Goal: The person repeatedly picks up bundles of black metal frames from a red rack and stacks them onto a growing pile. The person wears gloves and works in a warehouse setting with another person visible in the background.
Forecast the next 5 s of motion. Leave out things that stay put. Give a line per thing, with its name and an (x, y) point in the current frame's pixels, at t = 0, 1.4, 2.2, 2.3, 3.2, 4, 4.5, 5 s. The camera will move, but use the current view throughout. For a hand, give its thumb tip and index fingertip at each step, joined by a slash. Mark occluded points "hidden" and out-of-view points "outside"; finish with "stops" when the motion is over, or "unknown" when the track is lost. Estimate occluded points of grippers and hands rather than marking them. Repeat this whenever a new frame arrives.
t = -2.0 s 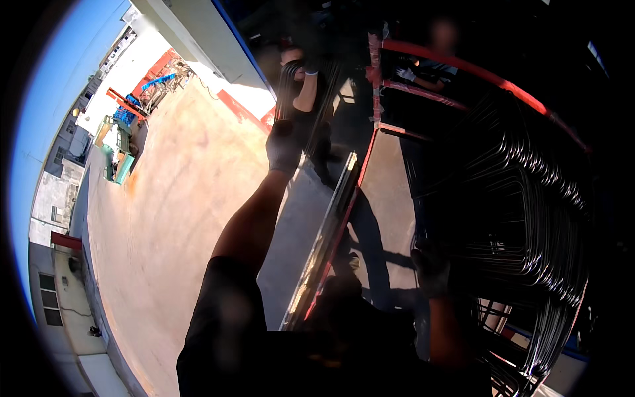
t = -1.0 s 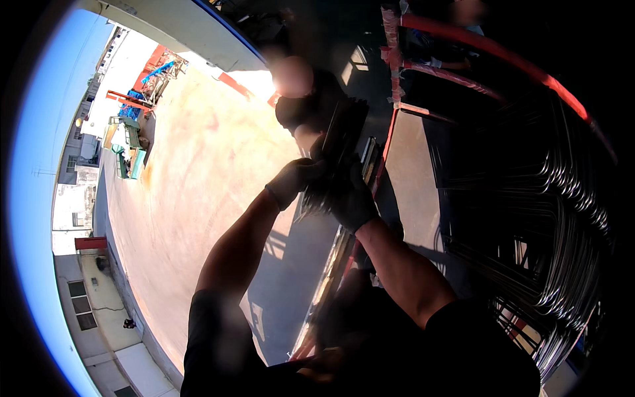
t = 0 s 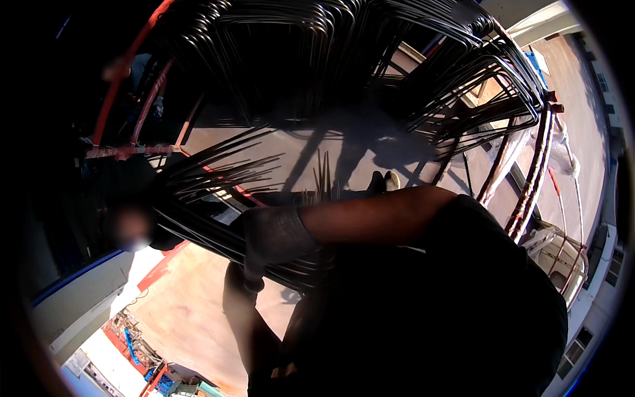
bundle of black metal frames: (226, 233) (515, 131) (508, 97) (507, 93) (508, 82) hidden hidden hidden
bundle of black metal frames: hidden hidden hidden hidden (181, 231) (181, 231) (148, 261) (149, 253)
left hand: (253, 263)/(252, 250) (511, 100)/(513, 104) (506, 90)/(505, 88) (506, 90)/(502, 89) (444, 122)/(439, 127) (240, 228)/(238, 228) (161, 313)/(161, 311) (133, 291)/(150, 262)
right hand: (256, 281)/(249, 254) (521, 165)/(526, 147) (522, 123)/(527, 113) (521, 119)/(526, 111) (512, 108)/(521, 94) (289, 198)/(283, 179) (141, 244)/(143, 253) (150, 267)/(148, 270)

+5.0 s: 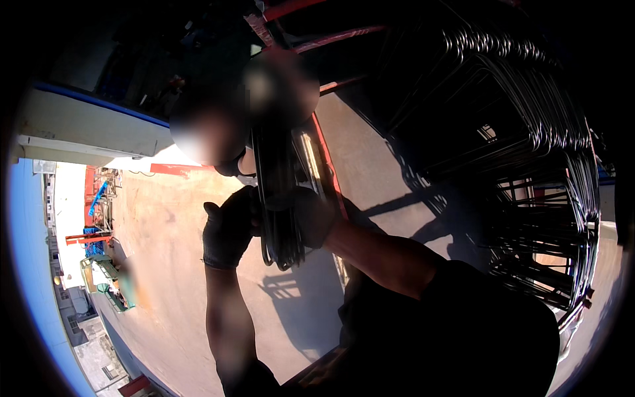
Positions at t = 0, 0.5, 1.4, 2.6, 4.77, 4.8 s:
bundle of black metal frames: (276, 184) (435, 257) (554, 304) (565, 285) hidden hidden
left hand: (204, 202)/(254, 188) (417, 247)/(427, 207) (565, 296)/(567, 288) (501, 277)/(497, 275) (326, 164)/(330, 166) (322, 165)/(326, 168)
right hand: (268, 201)/(258, 200) (445, 318)/(430, 291) (537, 324)/(547, 323) (558, 306)/(569, 308) (450, 217)/(450, 210) (448, 216)/(448, 209)

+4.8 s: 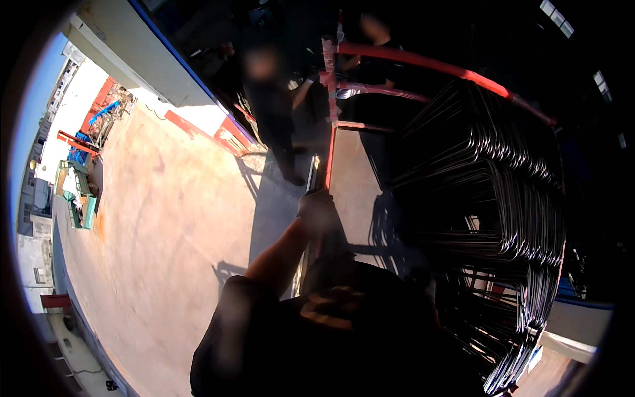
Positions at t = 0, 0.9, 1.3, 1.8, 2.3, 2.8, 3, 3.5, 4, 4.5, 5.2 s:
bundle of black metal frames: hidden (272, 88) (272, 88) (278, 113) (323, 150) (418, 277) (439, 313) (465, 324) (497, 300) (496, 288) (485, 290)
left hand: (328, 195)/(330, 198) (259, 133)/(265, 136) (242, 118)/(246, 124) (263, 110)/(284, 119) (296, 159)/(317, 156) (377, 242)/(391, 211) (427, 294)/(442, 259) (476, 330)/(485, 316) (508, 317)/(513, 311) (514, 305)/(512, 304) (425, 281)/(422, 284)
right hand: (409, 277)/(412, 272) (401, 281)/(407, 272) (386, 292)/(391, 283) (327, 224)/(337, 203) (284, 239)/(295, 201) (359, 304)/(395, 265) (389, 312)/(425, 294) (430, 342)/(451, 334) (477, 325)/(483, 320) (485, 321)/(488, 323) (467, 325)/(474, 331)

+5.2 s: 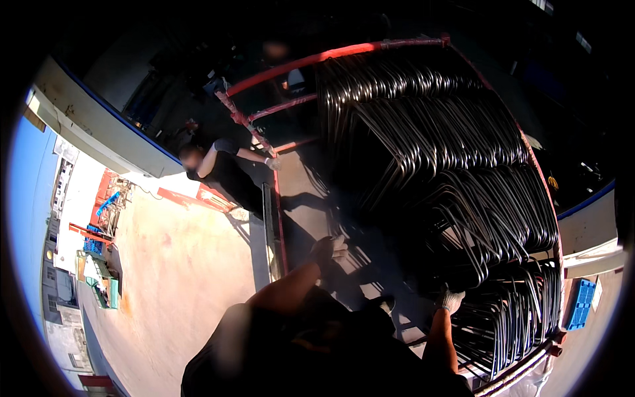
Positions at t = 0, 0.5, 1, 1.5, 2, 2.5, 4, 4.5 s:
bundle of black metal frames: hidden hidden hidden hidden hidden (207, 163) (196, 178) (219, 187)
left hand: (341, 236)/(344, 242) (265, 236)/(268, 240) (244, 228)/(246, 227) (234, 217)/(240, 218) (214, 206)/(220, 207) (204, 201)/(209, 201) (199, 175)/(200, 170) (215, 185)/(220, 175)
right hand: (444, 283)/(463, 289) (471, 272)/(466, 279) (453, 239)/(455, 249) (407, 259)/(409, 258) (369, 262)/(370, 259) (324, 246)/(326, 244) (205, 171)/(200, 151) (211, 170)/(218, 166)

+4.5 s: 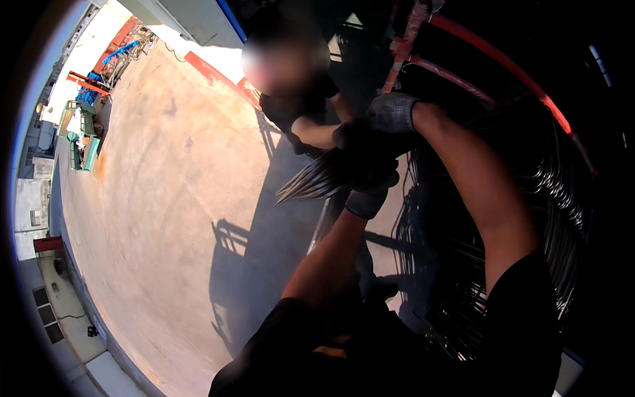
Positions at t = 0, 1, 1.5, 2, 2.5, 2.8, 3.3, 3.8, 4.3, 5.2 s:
bundle of black metal frames: (357, 159) (434, 348) (472, 393) (502, 363) (506, 336) (507, 343) (511, 349) (513, 347) (513, 347) hidden
single black U-shaped metal frame: hidden hidden (500, 364) (500, 364) (500, 364) (505, 360) outside outside hidden (502, 334)
left hand: (361, 160)/(377, 147) (395, 338)/(436, 291) (489, 390)/(504, 371) (517, 348)/(520, 342) (503, 323)/(511, 316) (507, 325)/(516, 318) (525, 324)/(521, 322) (456, 316)/(450, 316) (446, 290)/(443, 288) (398, 302)/(396, 296)
right hand: (366, 127)/(372, 122) outside/(430, 363) (420, 396)/(458, 377) (467, 369)/(479, 364) (484, 373)/(492, 376) (494, 369)/(489, 369) outside unknown

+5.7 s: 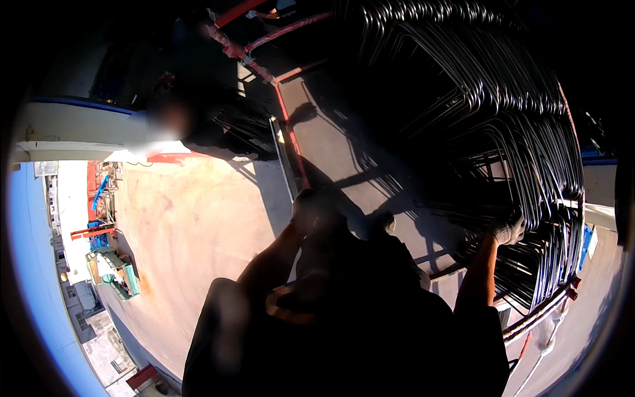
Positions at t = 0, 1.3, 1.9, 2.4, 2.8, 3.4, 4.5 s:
bundle of black metal frames: (236, 124) (175, 144) (190, 140) (272, 175) (381, 218) (476, 240) (491, 187)
left hand: (329, 202)/(328, 200) (169, 146)/(185, 146) (183, 142)/(206, 128) (218, 149)/(246, 116) (293, 165)/(329, 122) (464, 204)/(483, 189) (494, 175)/(496, 170)
right hand: (510, 207)/(520, 210) (179, 166)/(180, 165) (202, 180)/(200, 176) (269, 254)/(270, 215) (357, 268)/(401, 217) (428, 257)/(459, 251) (470, 225)/(490, 225)

